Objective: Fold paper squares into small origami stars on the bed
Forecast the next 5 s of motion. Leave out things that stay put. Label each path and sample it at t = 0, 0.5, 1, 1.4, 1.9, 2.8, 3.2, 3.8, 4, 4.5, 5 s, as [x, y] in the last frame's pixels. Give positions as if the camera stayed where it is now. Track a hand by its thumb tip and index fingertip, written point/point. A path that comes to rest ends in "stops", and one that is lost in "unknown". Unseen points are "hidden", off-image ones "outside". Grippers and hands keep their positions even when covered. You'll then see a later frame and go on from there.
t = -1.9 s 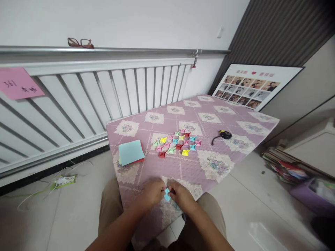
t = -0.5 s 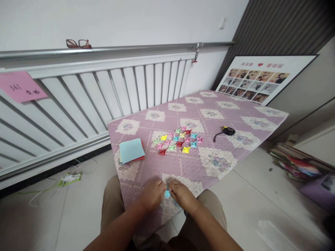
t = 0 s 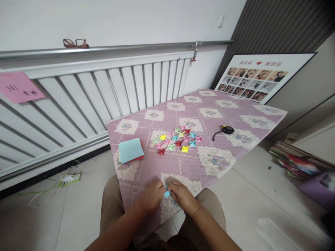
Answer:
left hand: [164, 191]/[165, 193] [166, 194]/[165, 195] [163, 194]/[163, 196] [163, 195]/[164, 196] [163, 199]/[168, 194] [161, 203]/[164, 192] [161, 199]/[164, 194] [164, 191]/[163, 189] [163, 192]/[163, 193] [165, 195]/[163, 196] [164, 200]/[163, 202]
right hand: [171, 190]/[170, 194] [169, 189]/[169, 195] [171, 192]/[169, 195] [171, 193]/[168, 195] [173, 195]/[167, 190] [168, 207]/[166, 193] [170, 195]/[168, 193] [171, 190]/[169, 188] [171, 191]/[169, 191] [170, 194]/[169, 197] [171, 200]/[168, 200]

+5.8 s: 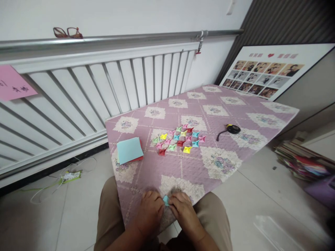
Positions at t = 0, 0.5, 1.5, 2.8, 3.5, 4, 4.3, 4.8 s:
left hand: [163, 205]/[164, 207] [160, 201]/[161, 204] [164, 199]/[161, 200] [165, 200]/[159, 198] [162, 202]/[159, 199] [162, 204]/[163, 202] [163, 208]/[168, 199] [159, 210]/[167, 196]
right hand: [170, 204]/[168, 205] [171, 200]/[172, 202] [170, 196]/[171, 199] [170, 196]/[171, 198] [170, 213]/[165, 201] [168, 214]/[164, 202] [169, 215]/[164, 203] [171, 218]/[165, 203]

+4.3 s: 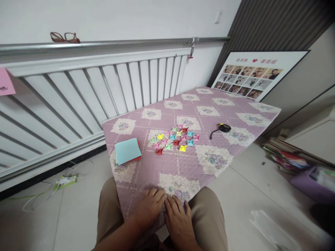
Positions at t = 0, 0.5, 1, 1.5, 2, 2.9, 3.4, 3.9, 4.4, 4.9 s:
light blue origami star: [165, 197] [166, 196] [165, 195] [165, 197] [163, 200] [162, 201] [162, 194] [162, 196] [162, 198] [158, 198]
left hand: [162, 204]/[167, 196] [158, 206]/[165, 193] [158, 212]/[164, 199] [155, 210]/[163, 198] [155, 202]/[161, 195] [158, 199]/[160, 203] [154, 192]/[157, 194] [153, 195]/[155, 196] [152, 198]/[157, 199] [153, 198]/[157, 199]
right hand: [168, 210]/[163, 199] [169, 213]/[164, 199] [170, 213]/[163, 199] [172, 205]/[166, 193] [169, 201]/[165, 198] [166, 201]/[166, 205] [169, 194]/[170, 198] [169, 195]/[170, 199] [169, 199]/[164, 195] [164, 195]/[158, 191]

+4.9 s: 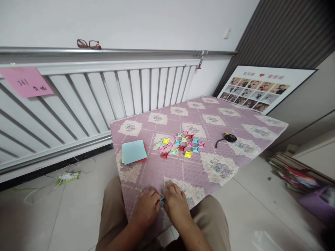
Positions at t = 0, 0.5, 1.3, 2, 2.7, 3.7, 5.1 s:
light blue origami star: [163, 201] [164, 199] [181, 160] [181, 157] stops
left hand: [158, 201]/[161, 202] [158, 201]/[161, 203] [175, 161]/[176, 162] [176, 160]/[177, 159] [141, 159]/[141, 152] [136, 154]/[137, 155] [135, 154]/[136, 155]
right hand: [169, 199]/[163, 194] [170, 200]/[163, 195] [191, 180]/[188, 177] [190, 180]/[188, 177] [188, 178]/[188, 176] stops

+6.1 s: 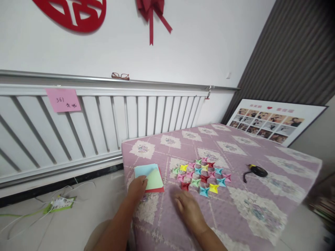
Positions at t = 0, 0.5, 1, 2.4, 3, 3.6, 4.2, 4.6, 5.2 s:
light green paper square: [153, 181] [151, 179] [150, 179] outside outside outside outside stops
left hand: [146, 179]/[146, 181] [145, 177]/[145, 180] [145, 176]/[145, 180] outside/[159, 243] outside outside outside outside outside
right hand: [178, 198]/[176, 202] [156, 189]/[152, 183] [155, 184]/[155, 186] outside outside outside outside outside outside

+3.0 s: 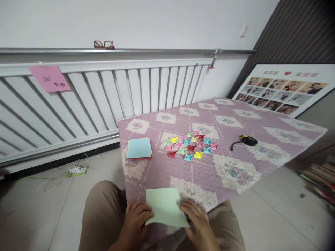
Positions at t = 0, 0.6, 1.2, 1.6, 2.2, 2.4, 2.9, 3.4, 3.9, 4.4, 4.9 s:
light green paper square: [165, 206] [163, 201] [162, 200] [162, 199] [162, 200] [162, 200] [162, 199] [162, 199] [162, 199] [165, 199] [166, 198]
left hand: [146, 220]/[154, 216] [147, 206]/[145, 213] [148, 201]/[144, 209] [148, 200]/[144, 206] [147, 200]/[144, 205] [148, 199]/[144, 206] [148, 200]/[144, 206] [148, 200]/[144, 205] [149, 201]/[153, 198] [160, 213]/[166, 209] [160, 215]/[162, 210]
right hand: [185, 221]/[178, 209] [178, 205]/[176, 202] [175, 199]/[180, 207] [173, 196]/[180, 205] [174, 195]/[180, 206] [173, 195]/[180, 206] [173, 195]/[181, 206] [173, 196]/[180, 205] [174, 197]/[180, 205] [182, 197]/[181, 197] [163, 219]/[160, 205]

